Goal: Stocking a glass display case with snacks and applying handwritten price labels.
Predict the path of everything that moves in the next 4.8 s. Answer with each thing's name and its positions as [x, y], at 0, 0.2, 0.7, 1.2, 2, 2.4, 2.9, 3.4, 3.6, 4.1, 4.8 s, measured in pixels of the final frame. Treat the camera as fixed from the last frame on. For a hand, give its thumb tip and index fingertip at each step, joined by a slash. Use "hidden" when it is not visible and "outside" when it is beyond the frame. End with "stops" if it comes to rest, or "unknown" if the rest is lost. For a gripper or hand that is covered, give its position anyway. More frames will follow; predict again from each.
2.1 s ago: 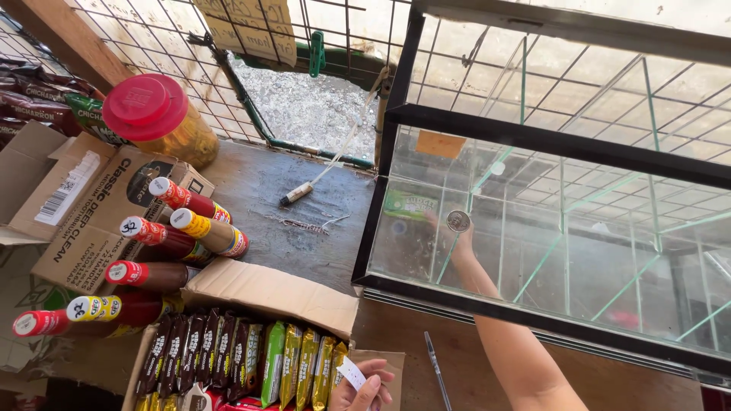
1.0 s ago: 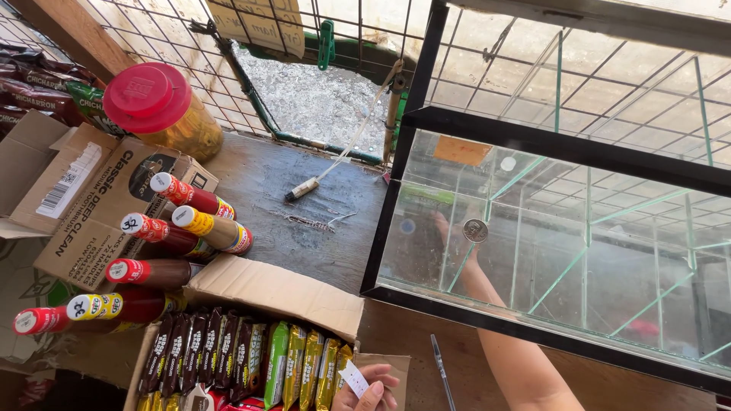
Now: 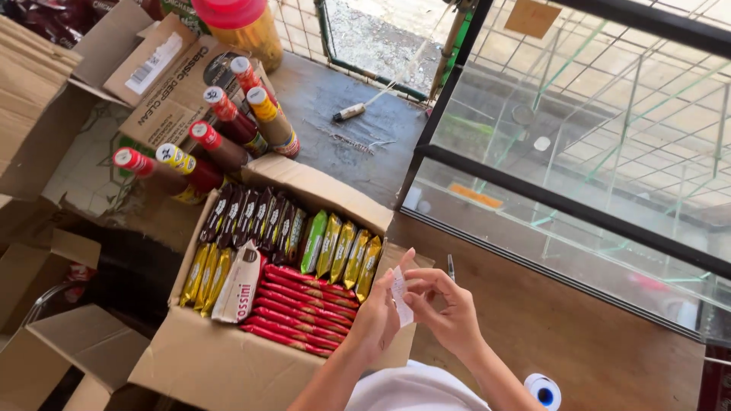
white strip of price labels: [401, 297] [402, 310] [400, 327] [313, 280] [251, 304] [290, 251] [347, 281] [380, 306] [381, 298] [374, 288] [377, 290]
green snack bar packet: [313, 242] [313, 242] [313, 242] [313, 242] [314, 231] [334, 237] [412, 302] [425, 297] [423, 313] [417, 287] [415, 291]
small white price sticker: hidden hidden hidden [399, 307] [411, 277] [426, 263] [428, 255] [454, 237] [431, 235] [431, 291] [424, 293]
left hand: [388, 272]/[411, 254] [388, 287]/[415, 271] [388, 297]/[416, 288] [294, 255]/[312, 241] [310, 252]/[303, 248] [317, 261]/[320, 247] [379, 285]/[377, 255] [412, 325]/[413, 298] [415, 317]/[420, 283] [401, 292]/[400, 282] [405, 297]/[403, 284]
right hand: [408, 296]/[408, 277] [405, 310]/[405, 290] [399, 322]/[397, 306] [411, 318]/[409, 312] [414, 309]/[416, 281] [434, 290]/[433, 265] [420, 298]/[424, 260] [441, 288]/[465, 242] [427, 312]/[437, 242] [443, 297]/[440, 291] [430, 294]/[431, 293]

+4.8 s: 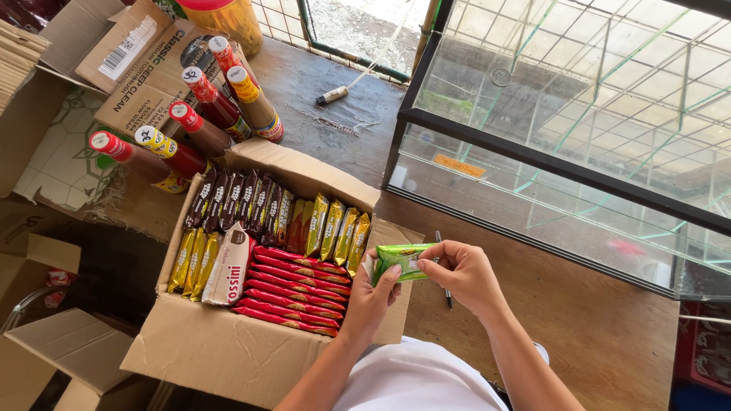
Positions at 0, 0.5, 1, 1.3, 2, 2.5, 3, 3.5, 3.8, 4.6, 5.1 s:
white strip of price labels: [369, 264] [368, 265] [368, 264] [366, 264] [347, 266] [292, 256] [293, 252] [294, 249] [291, 251] [290, 252] [283, 269]
green snack bar packet: [405, 263] [405, 261] [408, 260] [407, 261] [441, 212] [449, 129] [450, 114] [449, 113] [447, 113] [448, 113] [441, 115]
left hand: [397, 268]/[394, 256] [396, 267]/[393, 257] [394, 267]/[392, 256] [393, 266]/[389, 256] [364, 239]/[367, 226] [304, 235]/[311, 230] [308, 235]/[314, 233] [309, 233]/[315, 230] [306, 236]/[313, 233] [304, 236]/[312, 233] [293, 242]/[301, 236]
right hand: [420, 264]/[421, 263] [419, 263]/[420, 261] [415, 259]/[428, 239] [424, 255]/[442, 230] [460, 225]/[457, 216] [456, 147]/[463, 137] [452, 129]/[464, 119] [447, 131]/[457, 117] [453, 130]/[458, 117] [453, 133]/[466, 121] [453, 185]/[467, 177]

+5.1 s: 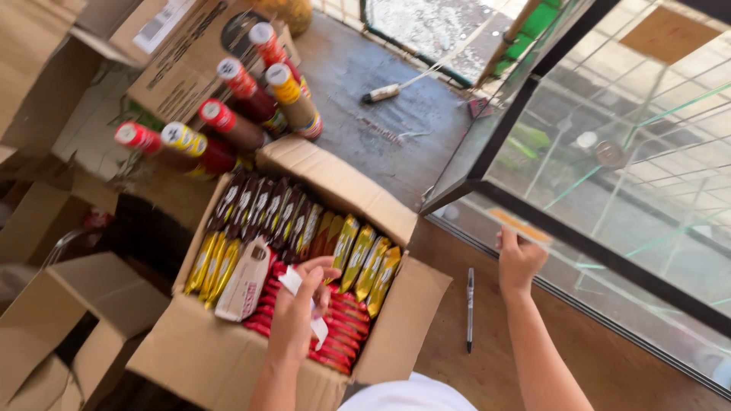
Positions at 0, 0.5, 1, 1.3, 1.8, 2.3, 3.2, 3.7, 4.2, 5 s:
white strip of price labels: [304, 301] [320, 300] [350, 310] [353, 310] [353, 300] [351, 298] [352, 301] [352, 300] [352, 299] [363, 300]
green snack bar packet: [520, 151] [520, 151] [520, 151] [520, 151] [512, 143] [509, 152] [510, 149] [510, 144] [507, 143] [512, 149]
left hand: [318, 273]/[328, 263] [352, 301]/[364, 287] [377, 313]/[388, 304] [378, 312]/[389, 307] [380, 302]/[387, 298] [377, 301]/[385, 295] [379, 301]/[385, 296] [378, 300]/[384, 296] [381, 300]/[385, 296] [371, 278]/[393, 279]
right hand: [508, 226]/[527, 220] [484, 317]/[496, 308] [535, 198]/[536, 190] [512, 162]/[541, 153] [501, 154]/[519, 144] [526, 155]/[514, 158] [498, 180]/[531, 135] [507, 160]/[524, 127] [507, 159]/[529, 135] [506, 178]/[538, 155]

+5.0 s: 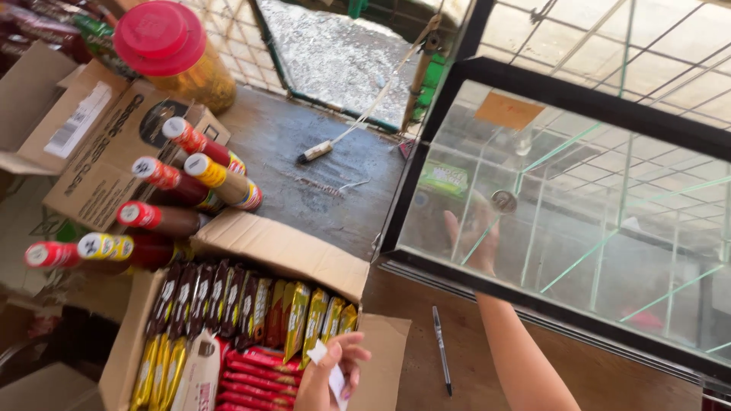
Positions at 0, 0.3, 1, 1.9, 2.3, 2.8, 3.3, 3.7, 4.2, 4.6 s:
white strip of price labels: [329, 371] [340, 389] outside outside outside [269, 349] [228, 363] [227, 367] outside outside
gold fudge bar packet: [296, 321] [296, 321] [296, 321] [296, 321] [296, 321] [296, 321] [296, 303] [294, 299] [394, 400] outside
small white price sticker: hidden hidden hidden hidden hidden [378, 404] [383, 393] [389, 377] [406, 345] [433, 333]
left hand: [332, 347]/[358, 340] [321, 349]/[362, 339] [342, 395]/[378, 368] [346, 405]/[379, 374] [344, 399]/[379, 371] [287, 345]/[300, 335] [298, 326]/[283, 317] [293, 319]/[274, 294] outside outside/[333, 361]
right hand: [444, 216]/[468, 190] [436, 302]/[447, 285] outside outside outside outside/[388, 408] outside/[394, 395] [400, 410]/[397, 382] [442, 371]/[416, 341] [444, 395]/[447, 327]

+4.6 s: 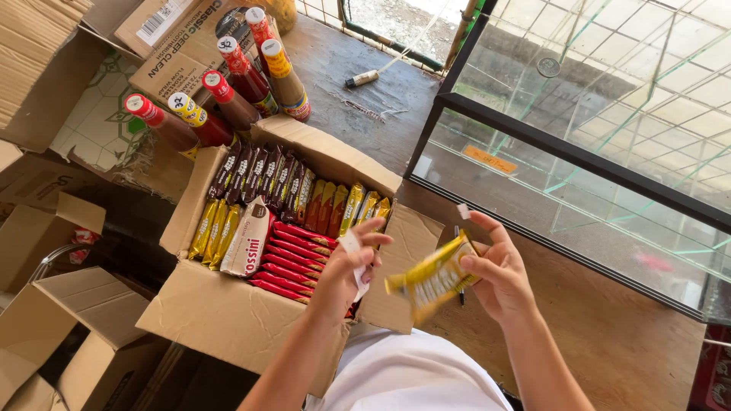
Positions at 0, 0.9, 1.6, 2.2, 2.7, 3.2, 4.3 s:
white strip of price labels: [356, 263] [410, 286] [415, 290] [414, 291] [410, 287] [386, 261] [347, 281]
gold fudge bar packet: [434, 279] [423, 239] [422, 246] [422, 246] [427, 234] [485, 181] [505, 79]
small white price sticker: [464, 211] [433, 249] [425, 250] [422, 248] [421, 241] hidden hidden
left hand: [374, 267]/[373, 222] [410, 252]/[413, 239] [417, 260]/[419, 246] [420, 257]/[421, 247] [414, 249]/[412, 240] [396, 241]/[399, 230] [367, 281]/[374, 275]
right hand: [469, 257]/[475, 214] [445, 254]/[442, 249] [434, 251]/[434, 251] [431, 252]/[431, 251] [439, 245]/[458, 215] [498, 199]/[499, 195] [501, 110]/[503, 116]

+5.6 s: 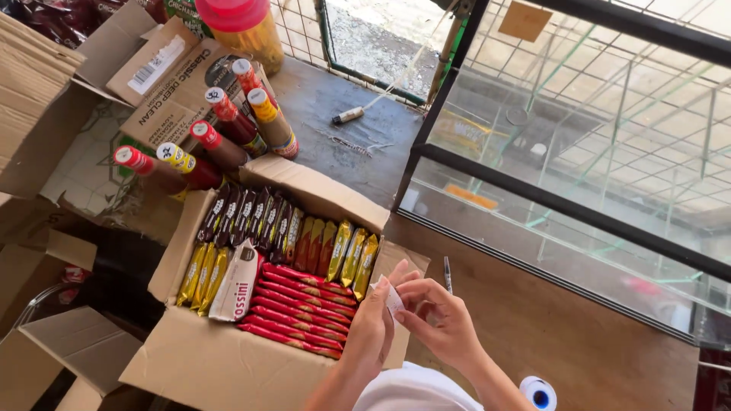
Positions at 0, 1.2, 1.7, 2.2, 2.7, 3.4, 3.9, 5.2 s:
white strip of price labels: [392, 299] [345, 278] [307, 279] [274, 281] [326, 296] [391, 312] [358, 298] [366, 298]
gold fudge bar packet: [339, 250] [339, 250] [340, 244] [336, 235] [415, 300] [416, 282] [407, 275] [408, 286]
small white price sticker: hidden hidden [402, 302] [412, 282] [436, 259] [460, 260] [466, 267] [411, 294]
left hand: [380, 282]/[406, 265] [338, 252]/[358, 242] [341, 257]/[328, 245] [334, 251]/[329, 244] [396, 330]/[412, 309] [437, 322]/[437, 306] [396, 293]/[391, 280] [406, 301]/[397, 281]
right hand: [399, 315]/[400, 294] [407, 327]/[405, 320] [411, 321]/[409, 305] [415, 314]/[418, 286] [439, 295]/[442, 258] [439, 299]/[466, 262] [462, 289]/[476, 266] [420, 294]/[419, 293]

